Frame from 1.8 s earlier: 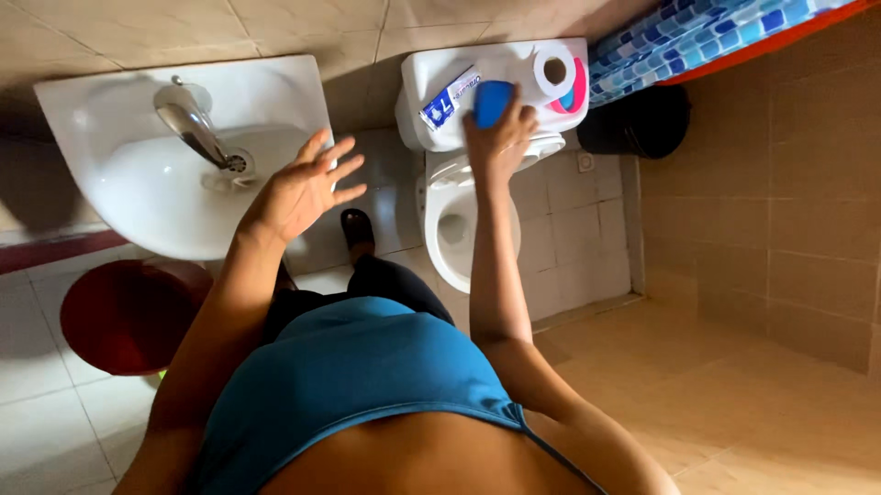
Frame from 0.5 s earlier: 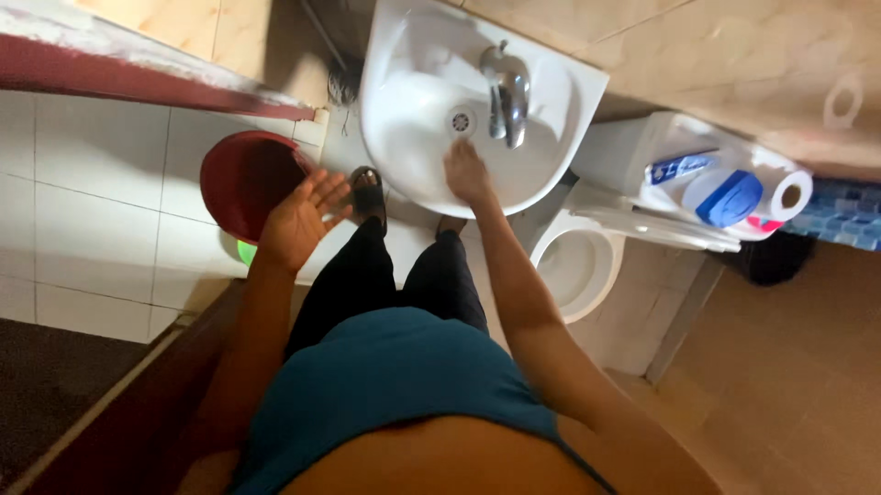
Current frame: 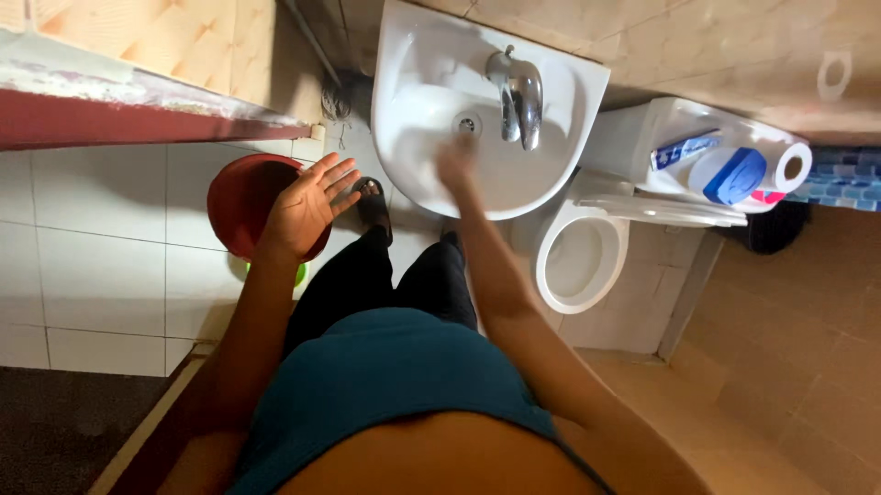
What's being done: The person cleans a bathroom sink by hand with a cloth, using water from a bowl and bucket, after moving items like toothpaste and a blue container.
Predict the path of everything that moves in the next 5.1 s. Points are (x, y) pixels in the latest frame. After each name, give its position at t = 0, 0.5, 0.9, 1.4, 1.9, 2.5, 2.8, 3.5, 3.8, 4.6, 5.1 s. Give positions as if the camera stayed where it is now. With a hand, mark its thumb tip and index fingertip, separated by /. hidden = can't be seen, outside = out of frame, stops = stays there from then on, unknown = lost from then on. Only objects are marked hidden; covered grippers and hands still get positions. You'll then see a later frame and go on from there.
small white cloth: (454, 143) (439, 98) (424, 82) (438, 47) (440, 33) outside outside outside (375, 65) (405, 73) (449, 71)
left hand: (312, 168)/(337, 155) (311, 164)/(336, 153) (309, 154)/(334, 145) (313, 152)/(336, 139) (309, 163)/(330, 149) (304, 160)/(322, 147) (304, 160)/(324, 149) (317, 163)/(335, 152) (324, 155)/(341, 145) (315, 162)/(326, 155) (302, 168)/(314, 158)
right hand: (435, 139)/(438, 125) (434, 99)/(442, 97) (418, 91)/(423, 90) (421, 68)/(417, 50) (439, 76)/(424, 40) (395, 58)/(392, 15) (410, 42)/(435, 4) (414, 20)/outside (361, 105)/(367, 58) (371, 61)/(415, 69) (443, 62)/(453, 74)

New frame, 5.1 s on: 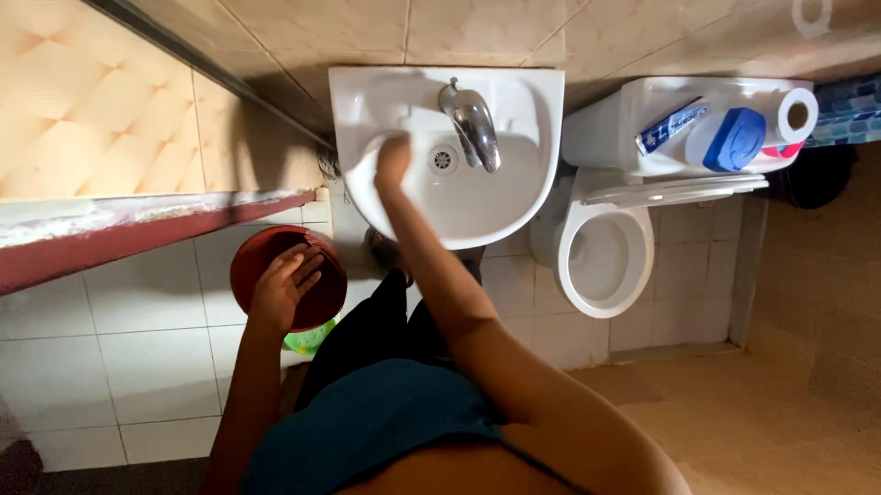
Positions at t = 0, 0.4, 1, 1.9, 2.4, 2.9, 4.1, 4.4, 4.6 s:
small white cloth: (401, 143) (431, 147) (422, 153) (410, 161) (477, 93) (511, 114) (550, 107) (465, 103) (483, 138)
left hand: (295, 258)/(304, 245) (300, 255)/(311, 245) (310, 259)/(320, 248) (319, 257)/(326, 247) (329, 255)/(337, 244) (356, 244)/(364, 235) (455, 252)/(453, 240) (464, 259)/(461, 247) (468, 261)/(463, 249)
right hand: (404, 130)/(416, 137) (422, 140)/(416, 140) (457, 150)/(468, 143) (417, 166)/(423, 155) (475, 128)/(482, 99) (493, 147)/(496, 115) (536, 149)/(534, 116) (486, 137)/(472, 109) (494, 143)/(477, 125)

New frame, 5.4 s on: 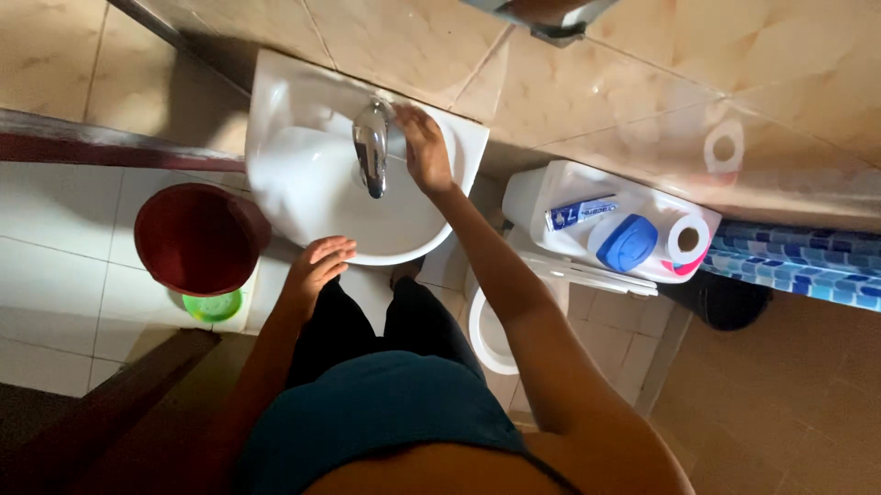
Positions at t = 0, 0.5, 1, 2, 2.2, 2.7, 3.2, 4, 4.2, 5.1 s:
small white cloth: (398, 111) (390, 115) (400, 122) (352, 121) (354, 110) (400, 89) (337, 88) (262, 60) (268, 133) (366, 112)
left hand: (338, 250)/(344, 238) (336, 245)/(345, 232) (346, 250)/(351, 239) (306, 247)/(313, 235) (276, 236)/(286, 226) (209, 207)/(225, 196) (191, 194)/(209, 188) (184, 187)/(199, 179) (195, 194)/(208, 185) (203, 201)/(215, 193)
right hand: (407, 132)/(394, 111) (409, 137)/(389, 110) (395, 149)/(390, 126) (350, 164)/(350, 128) (344, 149)/(346, 110) (372, 110)/(387, 88) (330, 116)/(338, 87) (257, 94)/(251, 54) (273, 171)/(266, 125) (374, 132)/(373, 112)

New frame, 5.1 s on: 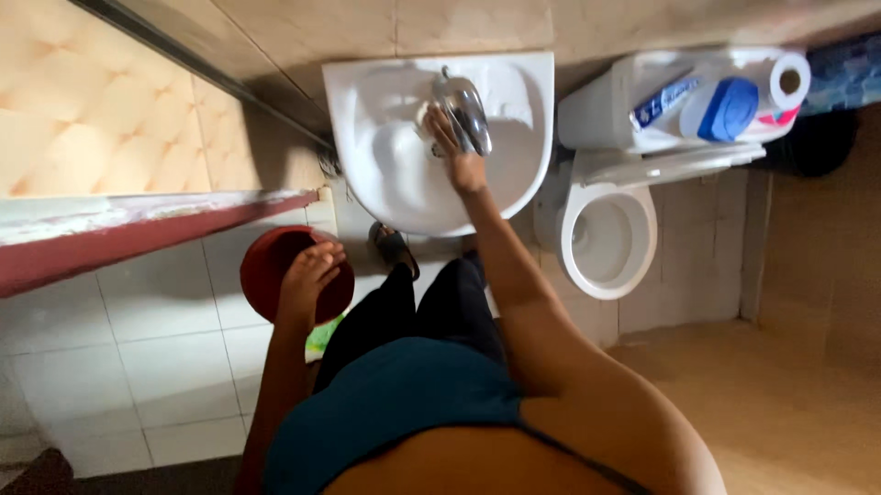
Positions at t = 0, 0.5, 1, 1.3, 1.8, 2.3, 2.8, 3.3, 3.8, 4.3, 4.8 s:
small white cloth: (427, 118) (485, 93) (542, 93) (542, 66) (545, 80) (547, 101) (559, 177) (539, 185) (515, 187) (446, 225) (491, 178)
left hand: (327, 261)/(331, 250) (365, 257)/(369, 247) (411, 238)/(413, 229) (429, 233)/(432, 224) (433, 230)/(435, 222) (412, 231)/(415, 223) (399, 234)/(401, 224) (409, 214)/(402, 190) (409, 197)/(372, 163) (405, 196)/(368, 160) (400, 198)/(358, 171)
right hand: (440, 134)/(432, 116) (483, 126)/(489, 95) (526, 112)/(544, 87) (532, 90)/(555, 67) (539, 102)/(544, 96) (543, 143)/(556, 115) (558, 200)/(545, 191) (532, 212)/(526, 197) (490, 206)/(492, 194) (467, 226)/(467, 217) (471, 202)/(469, 180)

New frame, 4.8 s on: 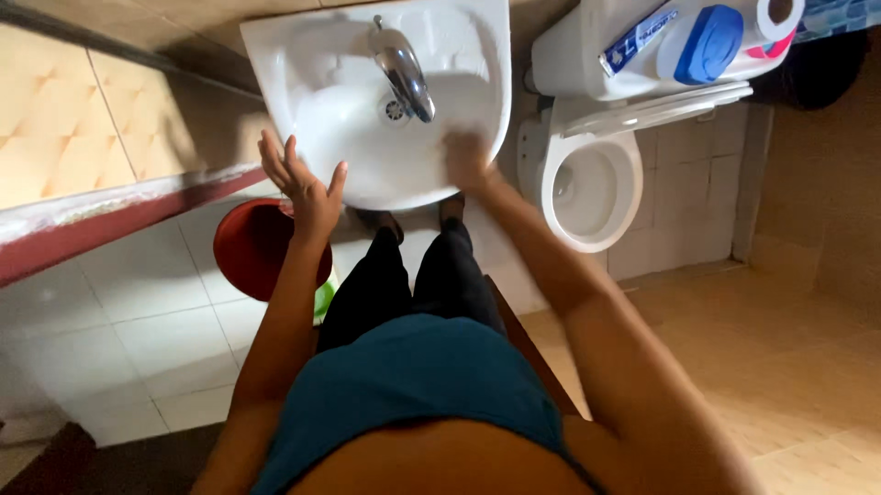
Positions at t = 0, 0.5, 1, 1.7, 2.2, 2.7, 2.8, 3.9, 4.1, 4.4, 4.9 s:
small white cloth: (456, 140) (456, 112) (352, 104) (390, 99) (471, 85) (448, 102) (397, 115) (484, 88) (469, 90) (407, 103) (352, 124)
left hand: (346, 169)/(291, 140) (332, 170)/(275, 142) (322, 179)/(264, 150) (332, 177)/(276, 146) (328, 184)/(272, 154) (324, 188)/(270, 161) (324, 189)/(270, 162) (310, 193)/(256, 171) (308, 197)/(253, 175) (310, 198)/(257, 176) (320, 192)/(270, 168)
right hand: (434, 167)/(432, 143) (437, 150)/(439, 120) (364, 98)/(353, 98) (422, 91)/(420, 93) (454, 78)/(457, 83) (418, 103)/(423, 99) (395, 119)/(397, 112) (463, 100)/(464, 88) (461, 94)/(463, 85) (414, 102)/(417, 97) (372, 125)/(369, 124)

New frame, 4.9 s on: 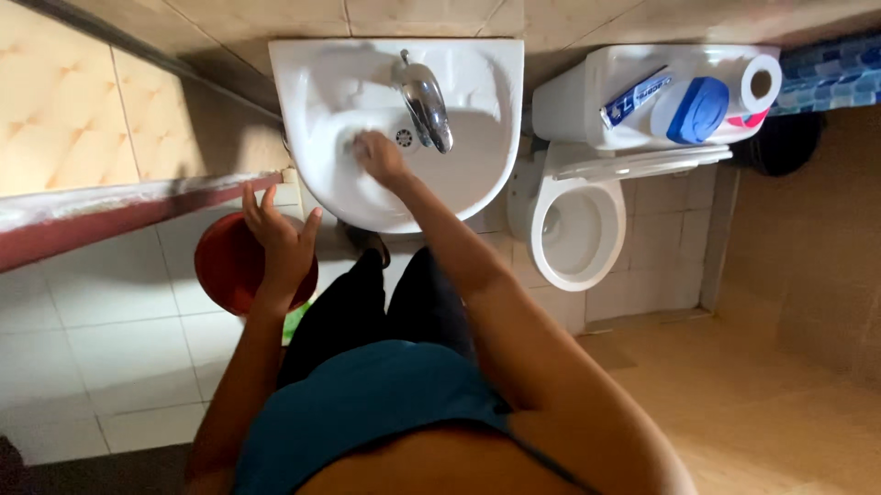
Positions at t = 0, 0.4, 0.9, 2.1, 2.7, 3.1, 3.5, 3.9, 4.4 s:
small white cloth: (354, 146) (410, 125) (373, 173) (299, 148) (336, 190) (344, 184) (341, 196) (358, 152) (415, 137)
left hand: (321, 213)/(272, 187) (317, 217)/(268, 194) (313, 219)/(265, 196) (305, 222)/(256, 204) (314, 221)/(270, 201) (314, 220)/(273, 200) (320, 219)/(278, 199) (322, 228)/(283, 206) (303, 242)/(263, 225)
right hand: (373, 147)/(371, 146) (407, 116)/(401, 118) (369, 151)/(373, 152) (324, 201)/(308, 160) (351, 224)/(333, 202) (363, 210)/(353, 196) (358, 221)/(353, 206) (355, 179)/(359, 174) (378, 150)/(389, 126)

